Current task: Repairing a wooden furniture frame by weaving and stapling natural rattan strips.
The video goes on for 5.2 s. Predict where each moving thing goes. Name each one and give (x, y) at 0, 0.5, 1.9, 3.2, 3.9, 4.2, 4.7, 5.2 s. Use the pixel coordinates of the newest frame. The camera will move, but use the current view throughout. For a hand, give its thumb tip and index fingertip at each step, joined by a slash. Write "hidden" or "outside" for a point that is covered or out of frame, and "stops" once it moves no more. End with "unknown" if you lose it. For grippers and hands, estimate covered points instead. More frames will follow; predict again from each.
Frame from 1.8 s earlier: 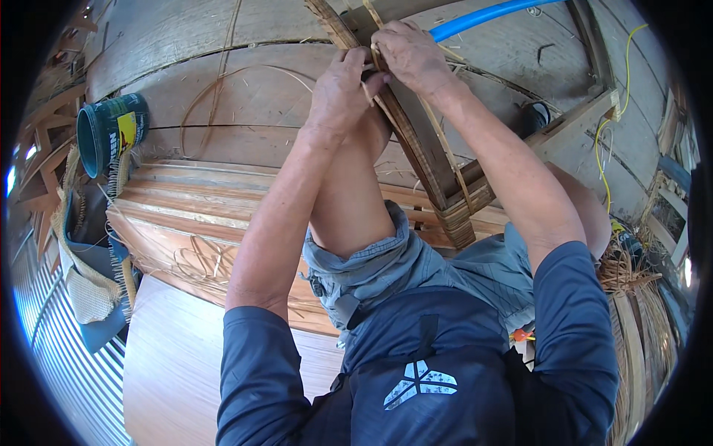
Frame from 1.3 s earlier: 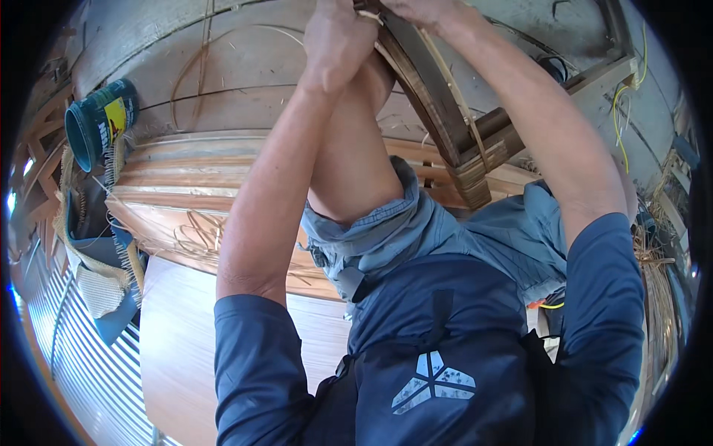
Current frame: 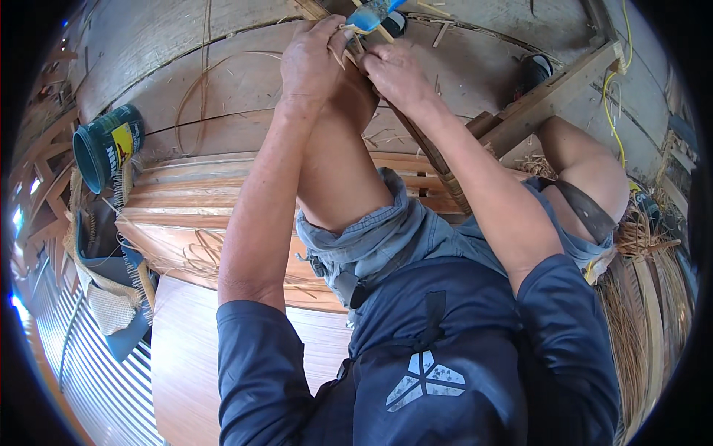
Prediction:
wooden furniture frame: (479, 67) (477, 66) (479, 25) outside stops
blue plastic pipe: (377, 11) (382, 4) outside hidden hidden hidden hidden hidden
left hand: (351, 35)/(341, 18) (347, 38)/(338, 23) (335, 50)/(340, 58) (282, 143)/(283, 131) unknown
right hand: (358, 62)/(364, 63) (360, 47)/(370, 66) (435, 87)/(431, 99) (423, 40)/(435, 44) (573, 165)/(563, 154) (615, 138)/(601, 131) (647, 158)/(638, 154) (658, 197)/(647, 191)

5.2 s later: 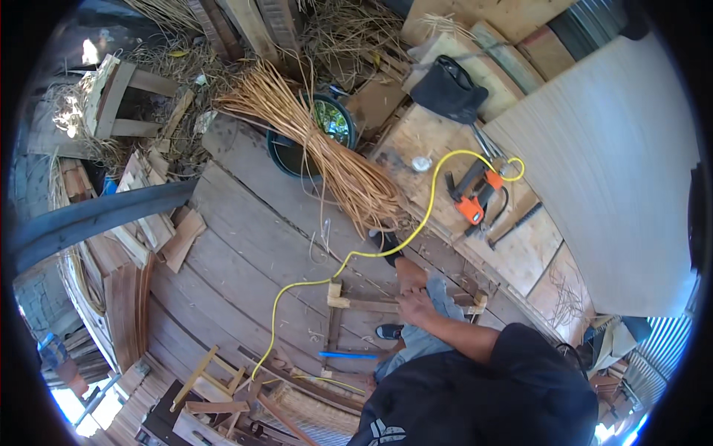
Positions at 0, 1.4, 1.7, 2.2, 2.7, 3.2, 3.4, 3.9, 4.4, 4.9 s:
tied bundle of rattan strips: (317, 145) (317, 145) (317, 145) (317, 145) (317, 145) (317, 145) (260, 136) (252, 124) (263, 180) (243, 182)
left hand: (386, 376)/(370, 372) (282, 326)/(266, 312) (237, 316)/(227, 299) (210, 298)/(205, 285) (182, 214)/(178, 207) (187, 158)/(186, 145) (182, 149)/(182, 137) (181, 136)/(182, 125) (289, 68)/(292, 68) (313, 90)/(317, 87)
right hand: (401, 309)/(400, 299) (360, 292)/(362, 287) (312, 296)/(318, 296) (217, 250)/(227, 245) (234, 183)/(244, 175) (288, 75)/(301, 80) (252, 105)/(260, 112) (257, 97)/(270, 92) (298, 199)/(293, 199) (294, 193)/(298, 192)

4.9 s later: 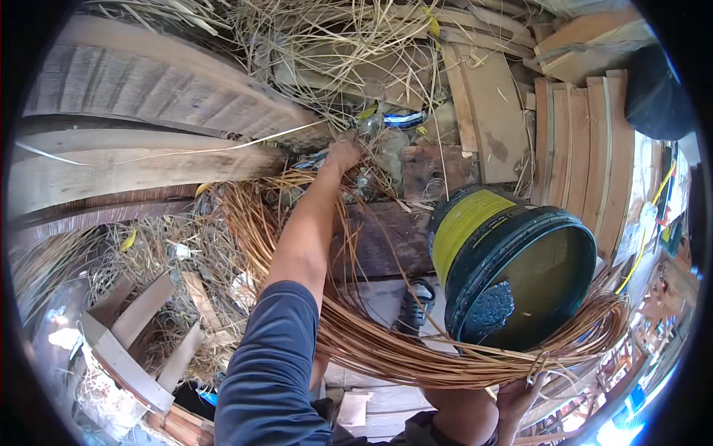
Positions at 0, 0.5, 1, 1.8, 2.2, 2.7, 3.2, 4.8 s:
tied bundle of rattan strips: (407, 359) (424, 335) (431, 328) (436, 334) (444, 332) (607, 330) stops
left hand: (358, 145)/(356, 133) (358, 139)/(358, 131) (341, 151)/(340, 145) (357, 147)/(357, 144) (342, 138)/(341, 138) unknown
right hand: (546, 372)/(535, 355) (560, 368)/(551, 352) (544, 356)/(543, 335) (531, 349)/(529, 332) (509, 349)/(510, 338) (477, 399)/(479, 386) unknown

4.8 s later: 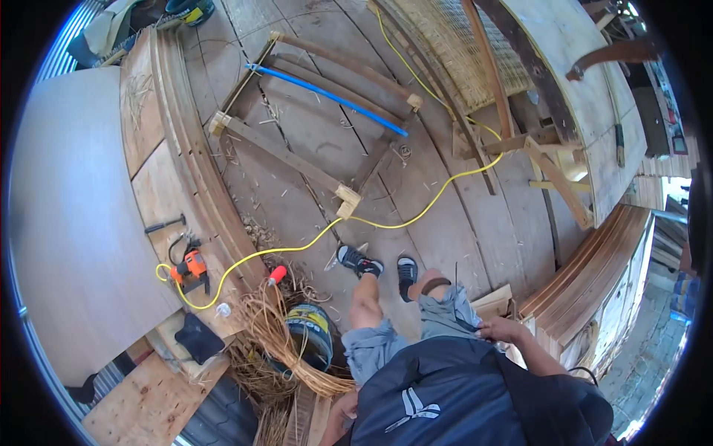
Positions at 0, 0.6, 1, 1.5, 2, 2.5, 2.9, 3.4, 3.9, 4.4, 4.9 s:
blue plastic pipe: (330, 95) (330, 95) (330, 95) (330, 95) (330, 95) (330, 95) (330, 95) (339, 120) (337, 122) (352, 132) (358, 130)
black plastic strip: (474, 328) (444, 147) (434, 149) (415, 148) (361, 159) (402, 161) (361, 162) (358, 165) (357, 168) (364, 161) (386, 156)
left hand: (373, 394)/(379, 391) (373, 174)/(366, 177) (381, 153)/(373, 153) (375, 143)/(370, 153) (368, 152)/(367, 166) (366, 160)/(366, 172) (368, 164)/(365, 179) (367, 164)/(366, 178) (368, 165)/(367, 179) (365, 158)/(368, 169) (395, 160)/(395, 156)
right hand: (478, 337)/(479, 336) (441, 129)/(444, 133) (431, 140)/(430, 143) (412, 139)/(408, 141) (390, 153)/(387, 158) (411, 161)/(412, 163) (405, 156)/(403, 157) (399, 169)/(404, 167) (395, 172)/(399, 172) (401, 168)/(403, 166) (388, 150)/(380, 150)

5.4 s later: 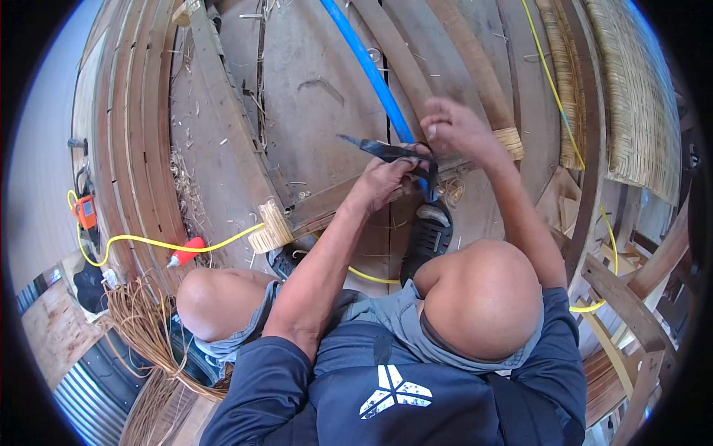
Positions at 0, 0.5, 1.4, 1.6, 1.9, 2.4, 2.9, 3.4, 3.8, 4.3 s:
black plastic strip: (407, 156) (393, 153) (371, 130) (371, 125) (379, 135) (377, 131) (378, 132) (385, 138) (411, 194) (424, 204)
left hand: (415, 159)/(423, 158) (364, 131)/(369, 136) (367, 125)/(363, 145) (397, 144)/(390, 160) (393, 147)/(387, 157) (393, 144)/(388, 156) (395, 146)/(389, 157) (394, 150)/(389, 157) (394, 155)/(404, 150) (393, 159)/(387, 157)
right hand: (428, 134)/(419, 106) (444, 142)/(433, 129) (426, 182)/(436, 183) (430, 183)/(436, 185) (454, 193)/(456, 194) (439, 197)/(443, 197) (439, 196)/(444, 199) (444, 196)/(441, 193) (418, 170)/(412, 167) (433, 202)/(432, 206)

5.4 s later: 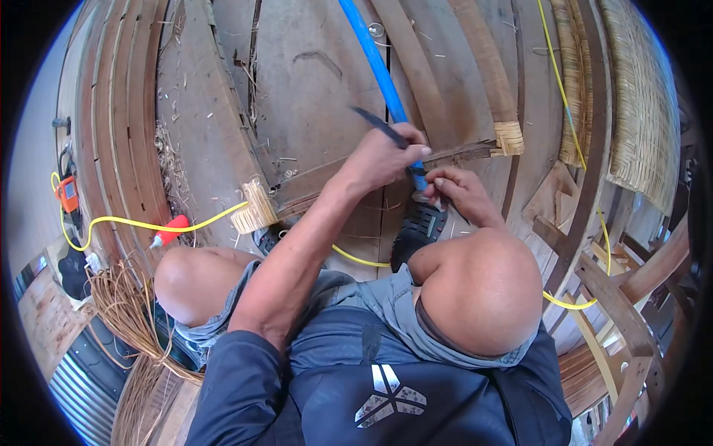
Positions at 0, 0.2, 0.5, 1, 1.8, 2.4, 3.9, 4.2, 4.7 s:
black plastic strip: (403, 145) (436, 135) (431, 150) (423, 172) (411, 159) (420, 168) (422, 146) (436, 136) (422, 158)
left hand: (422, 150)/(418, 148) (453, 136)/(448, 133) (474, 156)/(469, 152) (417, 155)/(421, 170) (411, 175)/(404, 171) (407, 174)/(403, 172) (420, 113)/(418, 105) (423, 164)/(421, 155) (420, 160)/(419, 155)
right hand: (437, 182)/(429, 177) (422, 178)/(415, 171) (421, 162)/(411, 145) (433, 161)/(432, 163) (422, 169)/(417, 168) (442, 162)/(441, 159) (436, 153)/(434, 152) (429, 147)/(429, 152) (428, 159)/(422, 155)

